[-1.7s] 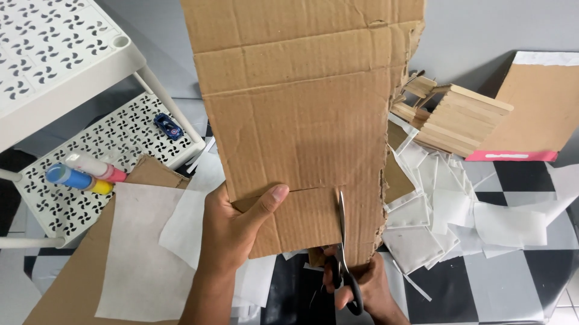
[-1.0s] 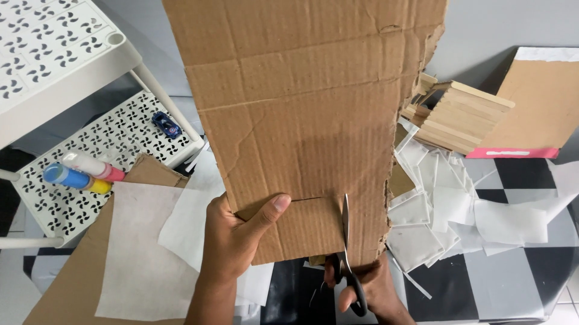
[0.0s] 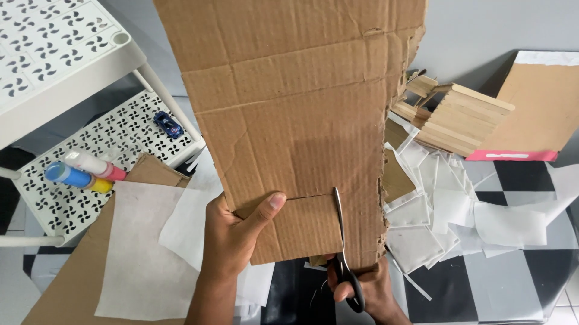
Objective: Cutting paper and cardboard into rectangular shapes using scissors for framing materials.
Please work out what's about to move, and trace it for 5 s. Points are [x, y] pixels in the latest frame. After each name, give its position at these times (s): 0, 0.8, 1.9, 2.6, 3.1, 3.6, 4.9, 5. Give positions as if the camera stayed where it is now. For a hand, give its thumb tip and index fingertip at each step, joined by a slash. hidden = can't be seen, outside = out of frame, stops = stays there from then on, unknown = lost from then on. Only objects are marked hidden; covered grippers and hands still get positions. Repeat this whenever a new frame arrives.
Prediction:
large brown cardboard sheet: [291, 108] [297, 109] [293, 115] [253, 121] [243, 147] [223, 189] stops
small cardboard rectangle: hidden hidden hidden [286, 224] [306, 250] [332, 282] [263, 218] [276, 220]
black-handled scissors: [343, 251] [347, 254] [340, 245] [338, 242] [441, 265] [428, 209] [337, 222] [337, 224]
left hand: [279, 196]/[277, 200] [283, 204]/[252, 238] [280, 207]/[276, 220] [265, 196]/[261, 191] [272, 219]/[273, 209] [292, 252]/[310, 245] [250, 234]/[245, 219] [263, 234]/[255, 218]
right hand: [341, 293]/[330, 264] [348, 304]/[328, 265] [339, 288]/[331, 275] [356, 289]/[339, 246] [459, 305]/[417, 251] [397, 230]/[417, 201] [355, 242]/[351, 221] [349, 239]/[353, 227]

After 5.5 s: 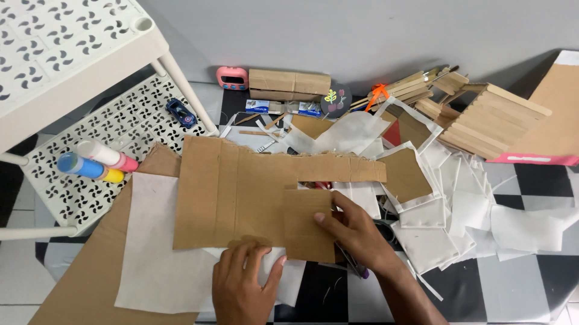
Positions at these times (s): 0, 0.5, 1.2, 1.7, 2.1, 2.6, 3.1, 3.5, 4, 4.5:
large brown cardboard sheet: [249, 185] [262, 164] [352, 154] [293, 182] [301, 161] stops
small cardboard rectangle: [309, 226] [304, 206] [388, 207] [342, 219] [404, 246] [422, 212] [382, 230] [368, 232] [346, 227] [347, 227]
white paper sheet with narrow tab: [267, 266] [252, 262] [219, 229] [258, 236] [296, 244] [322, 236] [329, 236] [354, 233] [330, 251] [313, 259]
left hand: [282, 255]/[268, 252] [249, 248]/[243, 243] [163, 242]/[147, 254] unknown
right hand: [316, 212]/[311, 206] [312, 189]/[313, 193] [403, 193]/[398, 197] [351, 202]/[350, 203] [409, 217]/[379, 205] [444, 210]/[433, 199] [399, 226]/[400, 220] [385, 227]/[385, 233] [360, 224]/[366, 219] [360, 225]/[367, 215]

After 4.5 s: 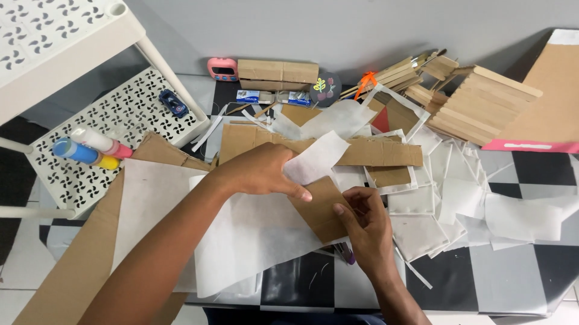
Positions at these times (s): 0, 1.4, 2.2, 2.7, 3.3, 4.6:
small cardboard rectangle: [324, 209] [311, 209] [310, 212] [311, 212] [312, 209] [314, 204]
white paper sheet with narrow tab: [262, 226] [255, 220] [254, 222] [250, 217] [254, 213] [257, 209]
left hand: [308, 198]/[285, 175] [302, 189]/[308, 154] [300, 184]/[305, 163] [295, 151]/[261, 154] [289, 147]/[268, 144] [305, 234]/[311, 215]
right hand: [337, 207]/[344, 197] [336, 222]/[339, 197] [335, 225]/[333, 215] [335, 225]/[334, 213] [335, 223]/[334, 210] [334, 223]/[339, 207]

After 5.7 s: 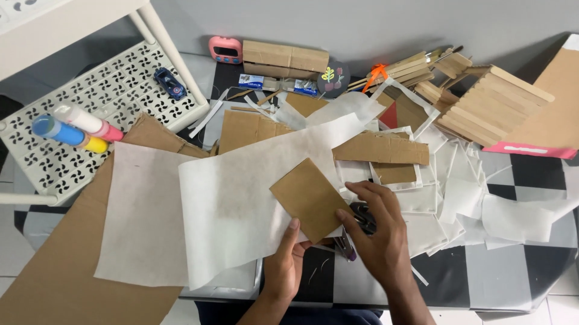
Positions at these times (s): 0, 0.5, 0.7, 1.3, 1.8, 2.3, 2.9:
small cardboard rectangle: [311, 200] [313, 198] [309, 202] [312, 203] [312, 204] [312, 205] [318, 209]
left hand: [296, 220]/[305, 199] [309, 227]/[307, 201] stops
right hand: [341, 213]/[346, 190] [337, 218]/[340, 204] [337, 219]/[338, 206] [339, 224]/[339, 204] [338, 224]/[339, 201] [338, 225]/[338, 201] [335, 214]/[334, 201]

